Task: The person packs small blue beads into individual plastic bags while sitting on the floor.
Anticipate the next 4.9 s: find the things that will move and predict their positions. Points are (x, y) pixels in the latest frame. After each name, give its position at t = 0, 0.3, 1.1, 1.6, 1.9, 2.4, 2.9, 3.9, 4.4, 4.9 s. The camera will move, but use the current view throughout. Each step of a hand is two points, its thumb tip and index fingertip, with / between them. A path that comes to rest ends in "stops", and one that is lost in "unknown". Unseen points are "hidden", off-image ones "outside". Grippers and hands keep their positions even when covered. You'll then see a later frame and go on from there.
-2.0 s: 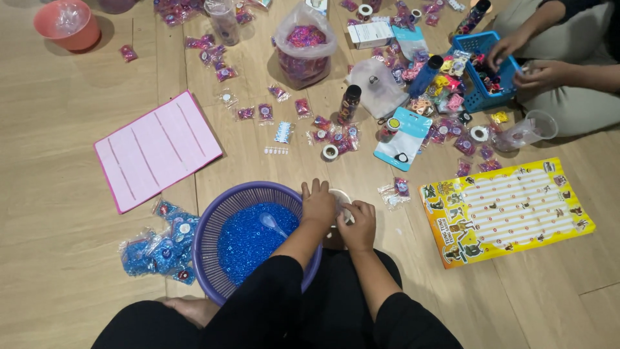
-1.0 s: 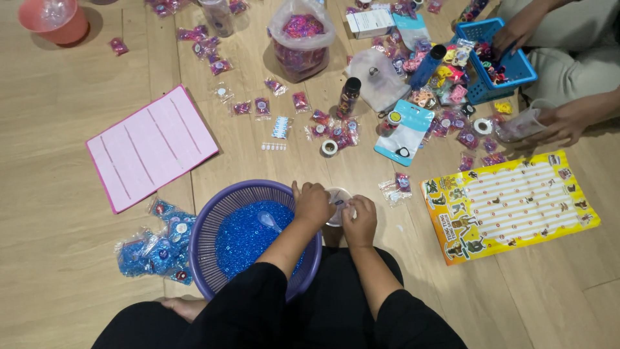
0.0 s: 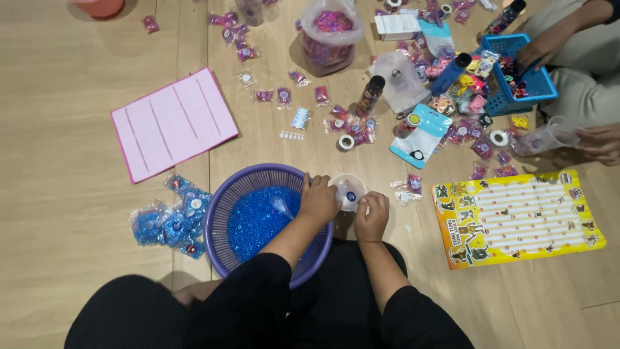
small clear plastic bag with round sticker: (348, 198) (349, 197) (279, 245) (278, 242) (278, 240) (277, 237) (278, 234) (275, 229) (274, 225) (281, 227)
left hand: (340, 202)/(335, 191) (341, 201)/(339, 189) (275, 247)/(280, 237) (281, 250)/(282, 248) (281, 250)/(279, 248) (272, 239)/(269, 228) (277, 240)/(277, 236) (270, 234)/(268, 237) (272, 231)/(270, 230) (277, 238)/(276, 221)
right hand: (365, 198)/(361, 205) (364, 201)/(361, 207) (283, 252)/(282, 250) (287, 252)/(287, 250) (286, 248)/(285, 247) (285, 234)/(283, 233) (280, 230)/(280, 226) (278, 234)/(282, 235) (279, 230)/(282, 230) (284, 227)/(284, 227)

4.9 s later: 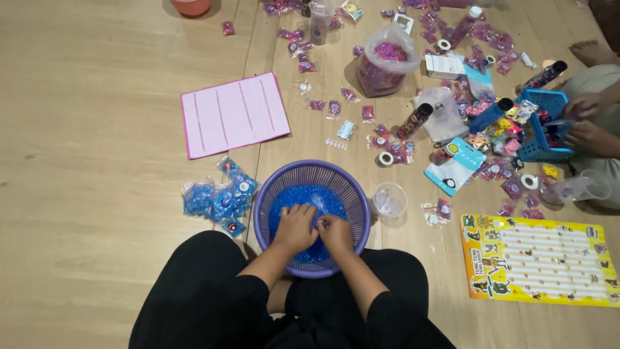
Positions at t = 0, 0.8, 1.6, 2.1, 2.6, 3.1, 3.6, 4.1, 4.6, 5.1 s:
clear plastic spoon: (318, 204) (318, 204) (318, 204) (318, 204) (318, 200) (314, 211) (305, 221) (319, 205) (315, 204) (312, 204)
small clear plastic bag with round sticker: (318, 221) (320, 221) (315, 221) (305, 203) (296, 207) (296, 200) (294, 198) (296, 199) (298, 206) (298, 206)
left hand: (314, 229)/(315, 214) (320, 232)/(318, 217) (315, 228)/(314, 215) (311, 212)/(304, 199) (302, 215)/(295, 203) (304, 206)/(293, 191) (301, 201)/(291, 189) (300, 208)/(293, 189) (303, 217)/(297, 199) (303, 216)/(296, 199)
right hand: (319, 222)/(319, 223) (323, 217)/(322, 215) (314, 226)/(313, 219) (329, 220)/(333, 206) (327, 212)/(328, 214) (322, 218)/(316, 214) (320, 220)/(317, 226) (339, 210)/(335, 213) (334, 210)/(332, 210) (330, 210)/(328, 211)

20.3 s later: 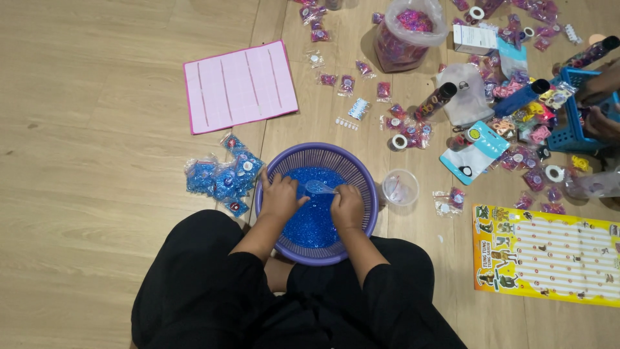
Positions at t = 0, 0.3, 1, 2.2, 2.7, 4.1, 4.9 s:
small clear plastic bag with round sticker: (300, 191) (300, 191) (299, 190) (300, 187) (289, 183) (309, 210) (311, 207)
left hand: (305, 198)/(294, 185) (306, 199)/(295, 185) (306, 199)/(296, 183) (309, 195)/(298, 179) (281, 168)/(294, 166) (313, 210)/(312, 209) (315, 197)/(319, 194)
right hand: (340, 194)/(335, 193) (335, 195)/(330, 192) (334, 195)/(330, 192) (339, 192)/(334, 187) (332, 199)/(331, 199) (321, 208)/(320, 204) (324, 203)/(323, 193)

